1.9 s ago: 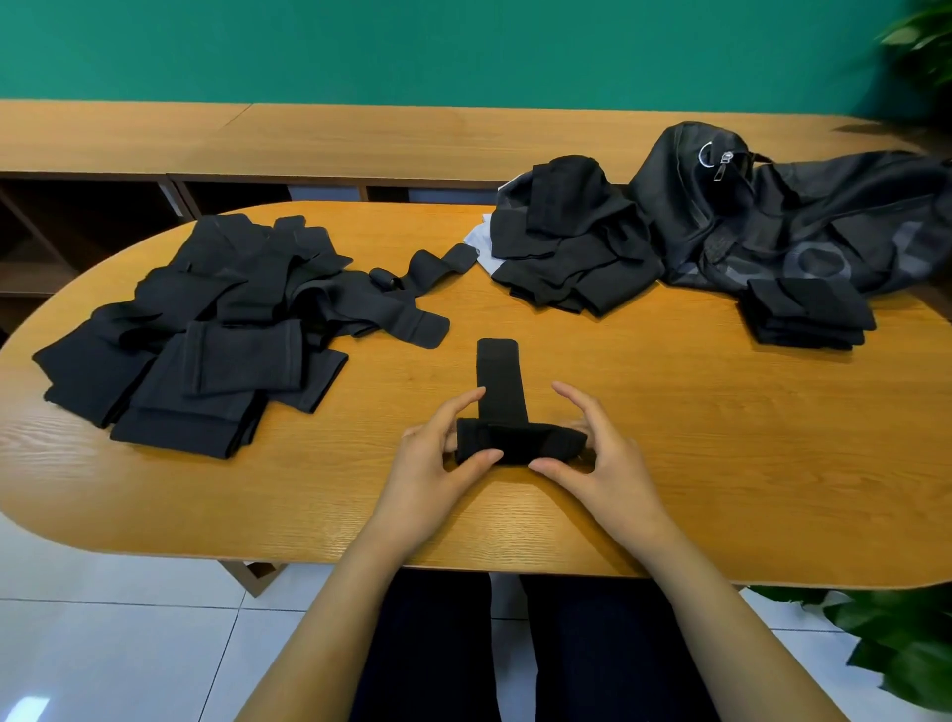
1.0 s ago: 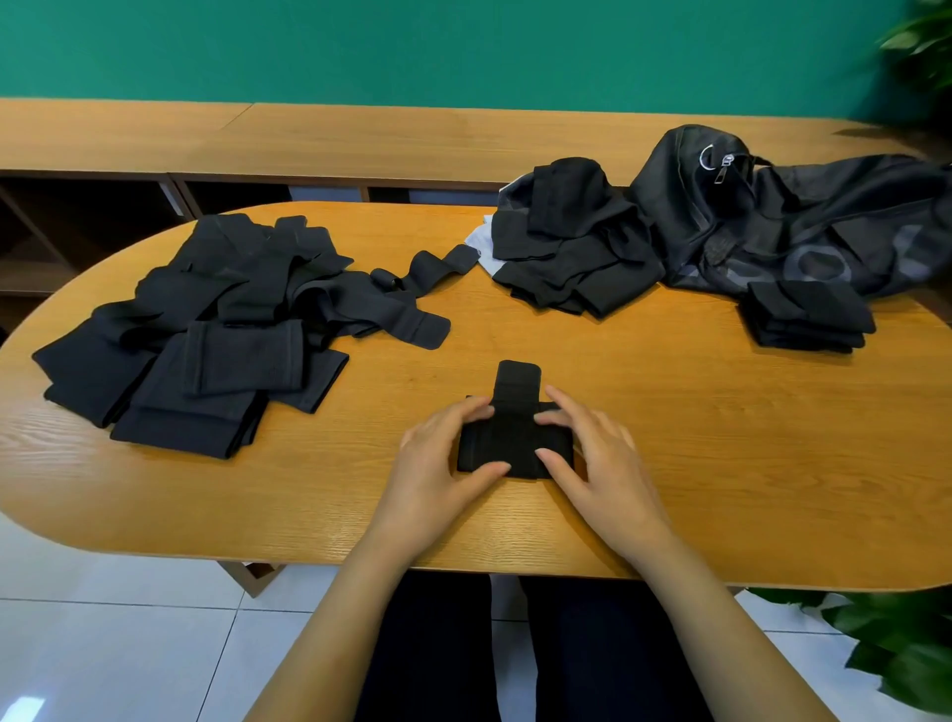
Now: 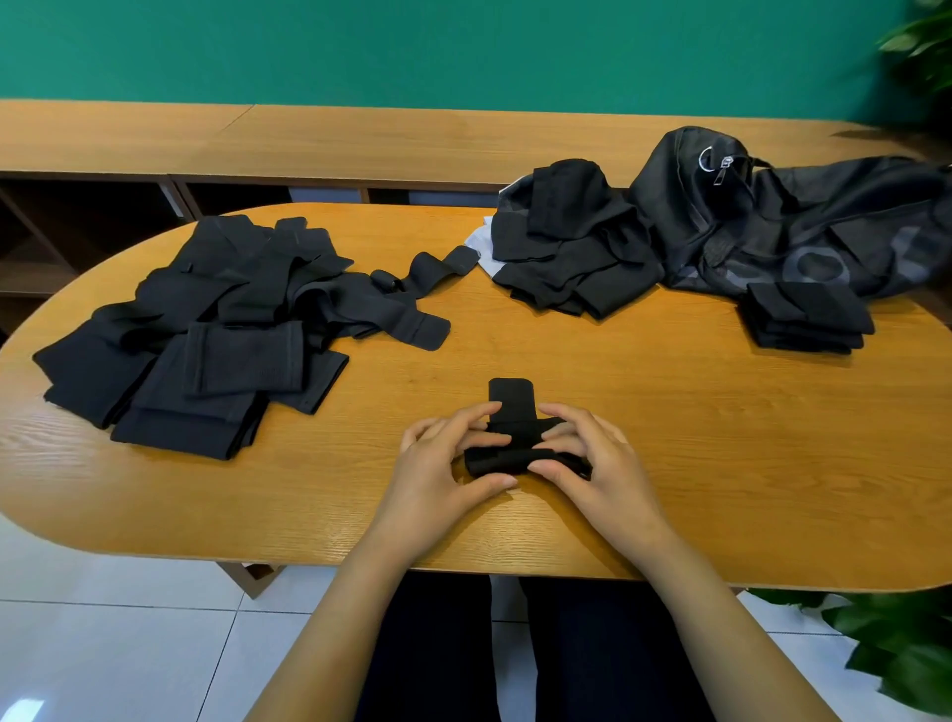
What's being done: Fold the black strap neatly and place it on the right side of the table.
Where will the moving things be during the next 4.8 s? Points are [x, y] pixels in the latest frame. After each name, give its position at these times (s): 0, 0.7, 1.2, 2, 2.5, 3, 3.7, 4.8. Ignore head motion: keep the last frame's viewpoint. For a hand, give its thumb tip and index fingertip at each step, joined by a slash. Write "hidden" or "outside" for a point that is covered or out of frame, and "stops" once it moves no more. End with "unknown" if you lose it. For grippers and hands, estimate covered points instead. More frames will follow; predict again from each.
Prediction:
black wrist strap: [521, 447] [524, 449] [528, 431] [523, 420] [581, 390] [658, 321] [780, 310] [815, 300]
left hand: [519, 474]/[501, 399] [513, 465]/[501, 402] [498, 452]/[477, 376] [512, 449]/[491, 376] [576, 400]/[550, 348] [618, 367]/[602, 335] [621, 372]/[606, 344] [547, 349]/[543, 324]
right hand: [534, 456]/[538, 406] [530, 458]/[540, 406] [544, 446]/[563, 380] [547, 450]/[552, 446] [584, 445]/[593, 436] [716, 347]/[701, 317] [814, 327]/[824, 308] [690, 320]/[704, 270]

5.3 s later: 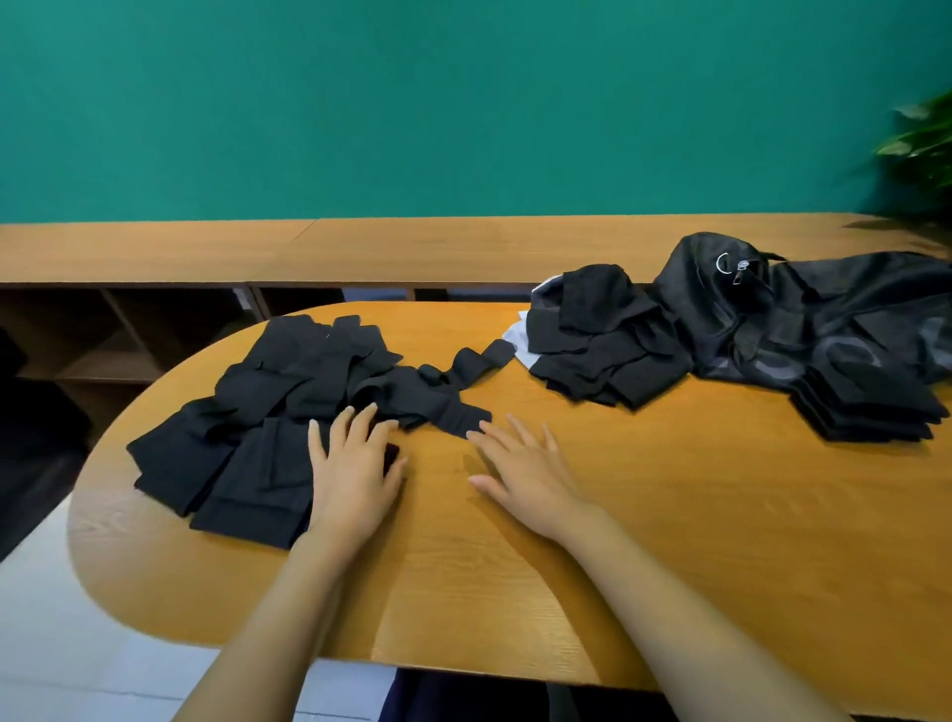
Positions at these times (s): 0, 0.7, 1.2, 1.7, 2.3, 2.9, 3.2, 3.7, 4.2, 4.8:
black wrist strap: [297, 454] [316, 447] [483, 478] [463, 524] [449, 540] [447, 548] [470, 530] [543, 518] [552, 567] [557, 579]
left hand: [404, 457]/[391, 422] [347, 469]/[347, 446] [501, 510]/[501, 507] [317, 409]/[332, 387] [361, 391]/[369, 394] [355, 395]/[334, 439] [336, 396]/[320, 435] [436, 435]/[439, 419] [523, 564]/[526, 537] [563, 643]/[550, 585]
right hand: [469, 472]/[468, 426] [462, 481]/[461, 445] [484, 469]/[483, 465] [451, 466]/[446, 436] [367, 460]/[379, 428] [361, 446]/[355, 451] [471, 442]/[475, 461] [531, 425]/[545, 397] [576, 568]/[567, 518] [586, 578]/[576, 529]

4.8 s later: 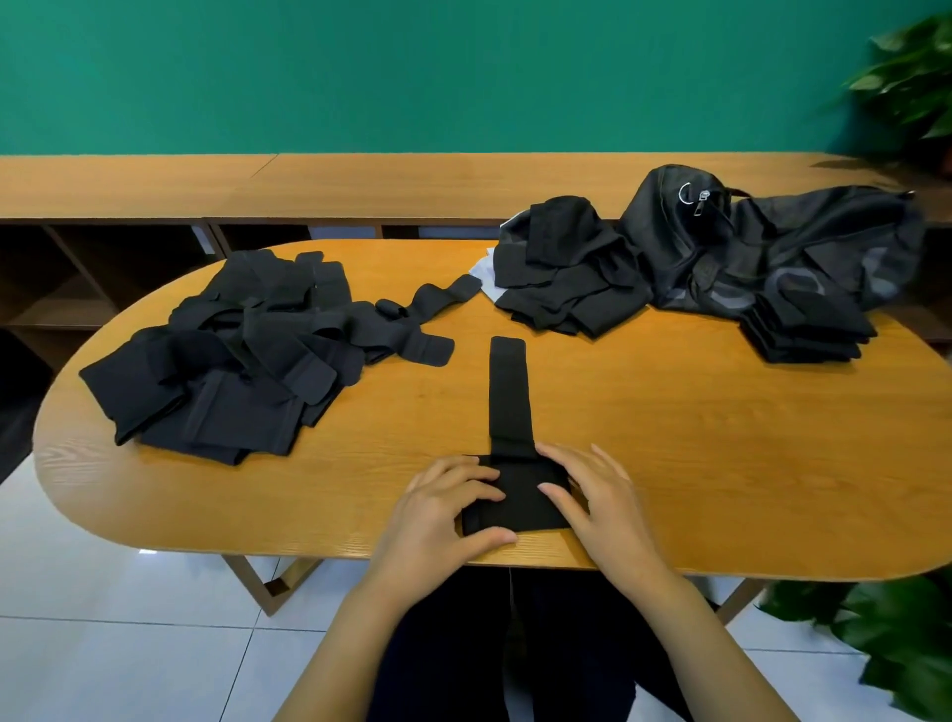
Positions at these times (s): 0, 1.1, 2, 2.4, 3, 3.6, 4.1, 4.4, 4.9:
black wrist strap: [518, 488] [513, 483] [516, 489] [508, 460] [507, 444] [502, 439] [505, 436] [508, 443] [511, 454]
left hand: [516, 531]/[508, 488] [498, 502]/[500, 492] [497, 502]/[497, 468] [479, 482]/[449, 415] [501, 481]/[494, 436] [490, 466]/[489, 440] [497, 462]/[498, 436] [503, 467]/[503, 443] [504, 459]/[500, 450]
right hand: [540, 479]/[532, 438] [522, 507]/[520, 475] [530, 499]/[533, 457] [543, 484]/[564, 423] [540, 446]/[535, 393] [512, 476]/[518, 401] [516, 472]/[511, 430] [520, 468]/[514, 446] [520, 462]/[515, 451]

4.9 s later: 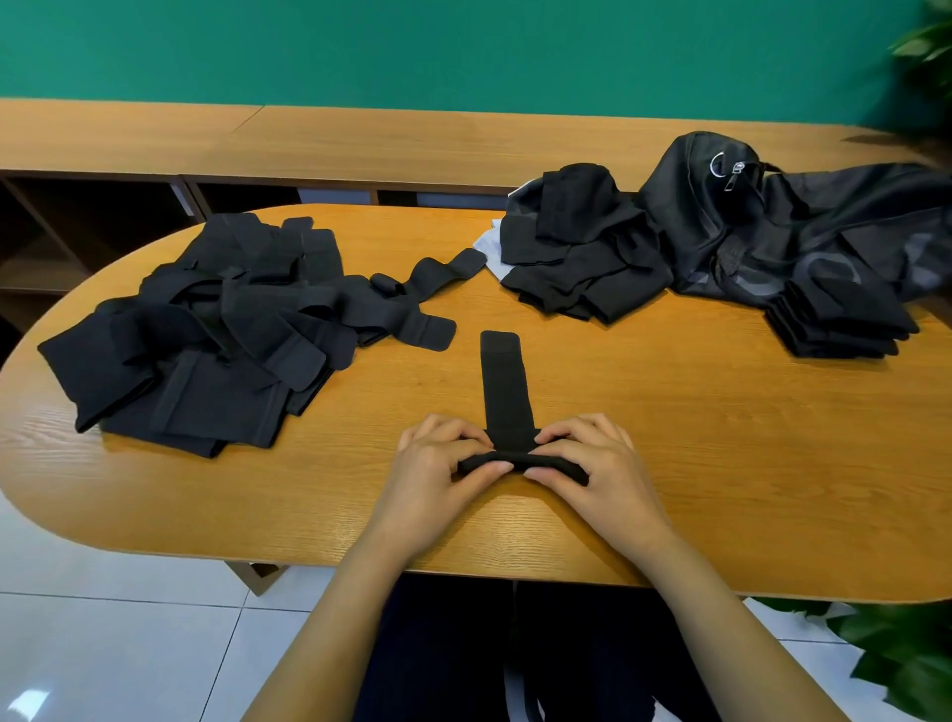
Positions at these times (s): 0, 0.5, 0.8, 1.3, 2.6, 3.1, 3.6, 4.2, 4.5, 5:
black wrist strap: [518, 454] [521, 453] [519, 448] [515, 434] [506, 414] [508, 421] [512, 424] [513, 420] [517, 404] [511, 399]
left hand: [511, 462]/[505, 448] [508, 466]/[503, 452] [504, 452]/[497, 455] [483, 439]/[446, 364] [502, 436]/[503, 410] [502, 426]/[500, 411] [504, 431]/[506, 406] [498, 425]/[501, 408] [490, 400]/[490, 372] [485, 408]/[461, 339]
right hand: [528, 464]/[521, 449] [532, 457]/[528, 452] [530, 464]/[533, 433] [542, 447]/[583, 367] [527, 433]/[515, 419] [512, 438]/[509, 397] [524, 424]/[514, 401] [529, 422]/[520, 398] [534, 407]/[539, 372] [537, 399]/[564, 345]

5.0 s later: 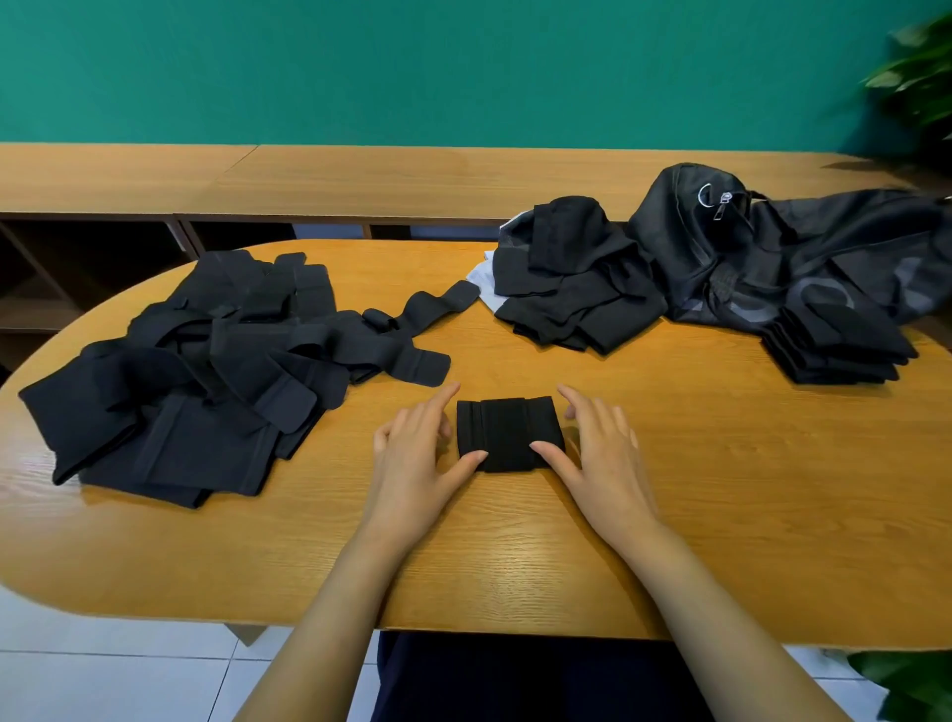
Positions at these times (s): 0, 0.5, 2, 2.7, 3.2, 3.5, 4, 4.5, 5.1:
black wrist strap: [509, 433] [549, 423] [730, 352] stops
black wrist strap: [204, 445] [204, 445] [204, 445] [261, 470] [294, 433] [294, 433] [311, 428] [485, 464] [532, 473]
left hand: [482, 448]/[456, 377] [491, 446]/[482, 389] [322, 423]/[323, 390] [245, 468]/[227, 428] [228, 442]/[220, 422] [274, 386]/[283, 328] [277, 331]/[282, 342] [266, 314]/[260, 345] [375, 357]/[378, 306]
right hand: [535, 436]/[562, 379] [556, 478]/[538, 431] [389, 450]/[383, 401] [282, 403]/[308, 382] [294, 331]/[311, 328] [287, 332]/[305, 333] [314, 412]/[329, 392] [498, 448]/[493, 443] [540, 472]/[546, 462]

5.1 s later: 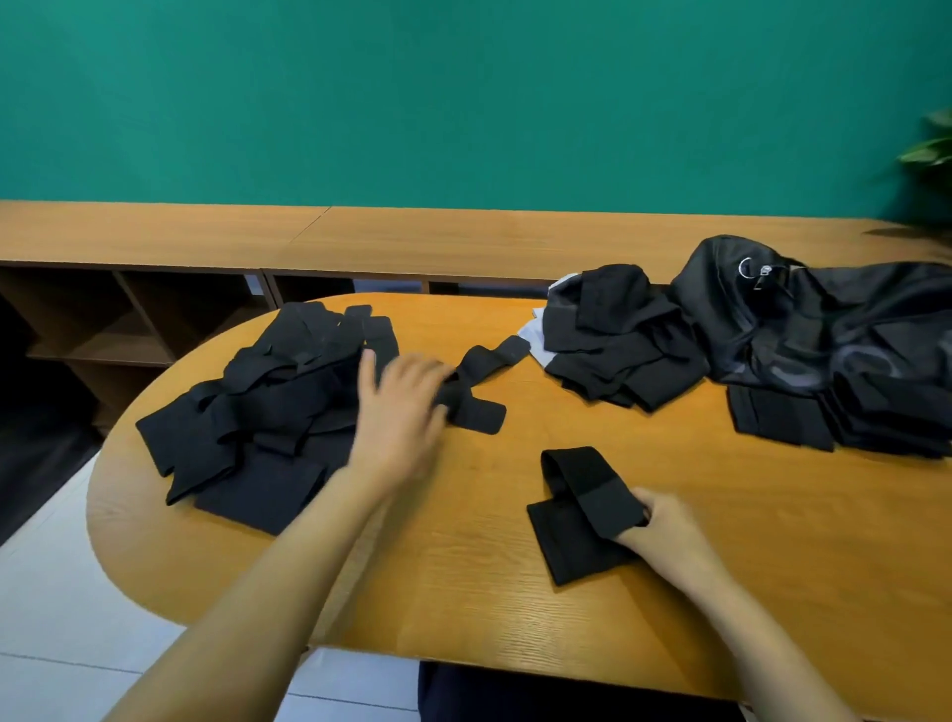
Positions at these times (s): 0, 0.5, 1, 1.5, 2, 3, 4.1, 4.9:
black wrist strap: [585, 524] [586, 566] [584, 574] [587, 576] [586, 574] [586, 572] [588, 555] [582, 562]
left hand: [444, 408]/[449, 363] [551, 441]/[547, 468] [548, 532]/[550, 490] [585, 613]/[572, 552] [587, 627]/[573, 570] [577, 585]/[570, 569] [555, 571]/[527, 491] [591, 608]/[573, 528]
right hand: [593, 524]/[598, 514] [604, 547]/[626, 563] [604, 566]/[591, 528] [606, 579]/[599, 549] [603, 595]/[587, 559] [604, 602]/[595, 560] [619, 584]/[633, 515] [616, 571]/[597, 524]

